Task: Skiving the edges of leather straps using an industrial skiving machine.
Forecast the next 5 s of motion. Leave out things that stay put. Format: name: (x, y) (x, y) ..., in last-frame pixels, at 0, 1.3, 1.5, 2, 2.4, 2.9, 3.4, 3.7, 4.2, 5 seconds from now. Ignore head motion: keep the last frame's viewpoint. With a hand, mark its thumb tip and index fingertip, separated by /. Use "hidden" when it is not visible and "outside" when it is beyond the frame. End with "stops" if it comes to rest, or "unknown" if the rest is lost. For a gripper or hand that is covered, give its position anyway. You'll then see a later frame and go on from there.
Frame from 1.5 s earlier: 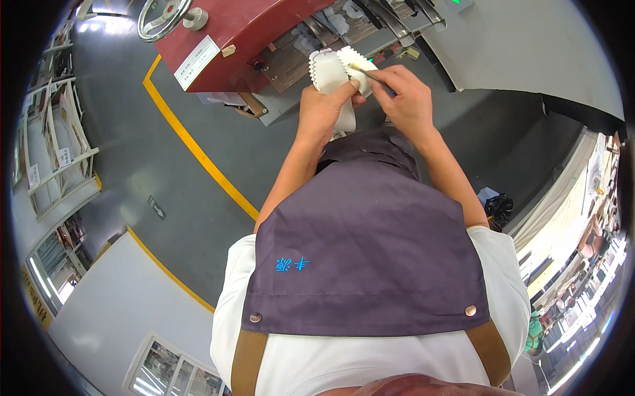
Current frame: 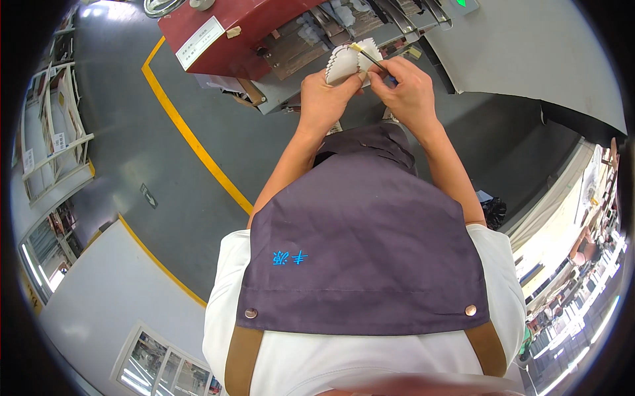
blue-handled tool with pale tip: (373, 60) (370, 43) (368, 36) (357, 31) (358, 32) (366, 24) (344, 28) (341, 28) (340, 27) (353, 22)
white and brown leather strap: (370, 57) (372, 81) (376, 73) (359, 63) (355, 65) (353, 54) (347, 52) stops
white and brown leather strap: (341, 65) (329, 68) (330, 66) (327, 61) (322, 53) (325, 51) (325, 54) (328, 52) (331, 53) (317, 61)
left hand: (359, 76)/(361, 72) (346, 59)/(346, 64) (347, 55)/(348, 60) (339, 48)/(341, 54) (342, 52)/(341, 58) (340, 51)/(340, 55) (339, 51)/(342, 55) (341, 52)/(345, 59) (344, 52)/(346, 56) (329, 56)/(334, 58)
right hand: (374, 74)/(376, 68) (364, 55)/(366, 64) (366, 48)/(366, 55) (349, 38)/(357, 42) (347, 41)/(360, 50) (364, 33)/(368, 32) (351, 32)/(345, 25) (354, 38)/(345, 32) (354, 36)/(341, 28) (351, 23)/(353, 23)

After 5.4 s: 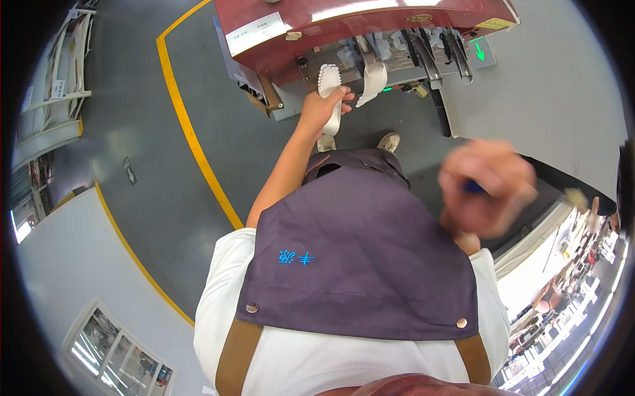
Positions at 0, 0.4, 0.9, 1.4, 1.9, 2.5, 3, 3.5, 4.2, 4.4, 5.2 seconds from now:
blue-handled tool with pale tip: (474, 186) (526, 328) (524, 326) (520, 314) (393, 102) (383, 114) (378, 113) (545, 168) (391, 96) (395, 83) (390, 79)
white and brown leather strap: hidden hidden hidden hidden (366, 135) (358, 134) (354, 135) (466, 157) (379, 98) (386, 105) (377, 91)
white and brown leather strap: (329, 91) (330, 101) (331, 102) (335, 101) hidden hidden (350, 105) (297, 107) (347, 83) (350, 75) (355, 78)
left hand: (346, 89)/(349, 91) (344, 97)/(346, 99) (347, 97)/(349, 99) (352, 95)/(354, 98) (369, 117)/(382, 119) (355, 106)/(374, 122) (351, 108)/(367, 114) (287, 96)/(298, 83) (364, 82)/(365, 87) (365, 82)/(365, 88) (369, 83)/(366, 89)
right hand: (504, 177)/(482, 192) (546, 362)/(545, 374) unknown

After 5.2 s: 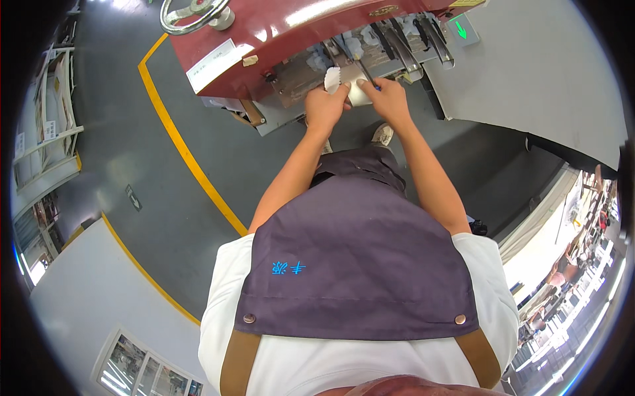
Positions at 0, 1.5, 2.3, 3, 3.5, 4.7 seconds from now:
blue-handled tool with pale tip: (369, 76) (348, 61) (349, 57) (366, 65) (362, 111) (392, 98)
white and brown leather strap: (357, 91) (343, 88) (343, 93) (353, 82) stops
white and brown leather strap: (332, 81) (337, 80) (339, 81) (332, 88) (342, 113) (369, 112)
left hand: (348, 85)/(346, 90) (348, 82)/(347, 88) (352, 82)/(349, 86) (343, 83)/(342, 84) (338, 94)/(351, 101) (353, 89)/(353, 100)
right hand: (360, 80)/(368, 90) (358, 71)/(354, 67) (353, 68)/(346, 57) (366, 75)/(366, 68) (350, 121)/(353, 121) (376, 105)/(375, 114)

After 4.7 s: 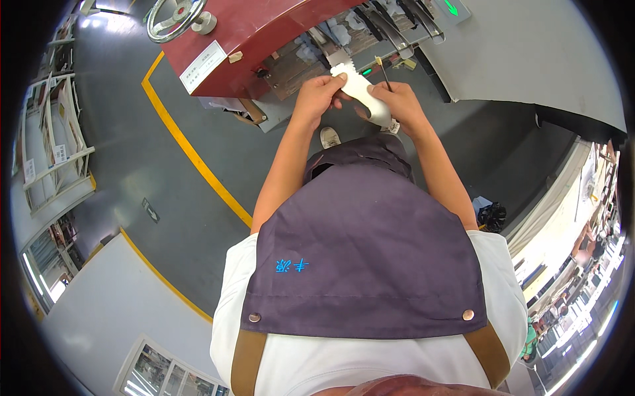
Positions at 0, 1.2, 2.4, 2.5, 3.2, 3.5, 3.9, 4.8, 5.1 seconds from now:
blue-handled tool with pale tip: (386, 79) (357, 63) (339, 42) (337, 44) (331, 40) (334, 40) (332, 38) outside outside
white and brown leather strap: (365, 96) (351, 83) (350, 79) (350, 78) (350, 79) (351, 83) (352, 80) (344, 75) (344, 75)
left hand: (345, 76)/(347, 87) (342, 71)/(343, 86) (339, 63)/(343, 75) (340, 63)/(344, 75) (343, 64)/(347, 80) (345, 64)/(351, 79) (346, 66)/(350, 77) (191, 67)/(183, 61) (194, 91)/(192, 86)
right hand: (370, 88)/(371, 98) (348, 66)/(358, 75) (350, 50)/(343, 40) (348, 52)/(342, 43) (344, 54)/(336, 45) (344, 54)/(346, 53) (343, 49)/(339, 44) outside outside

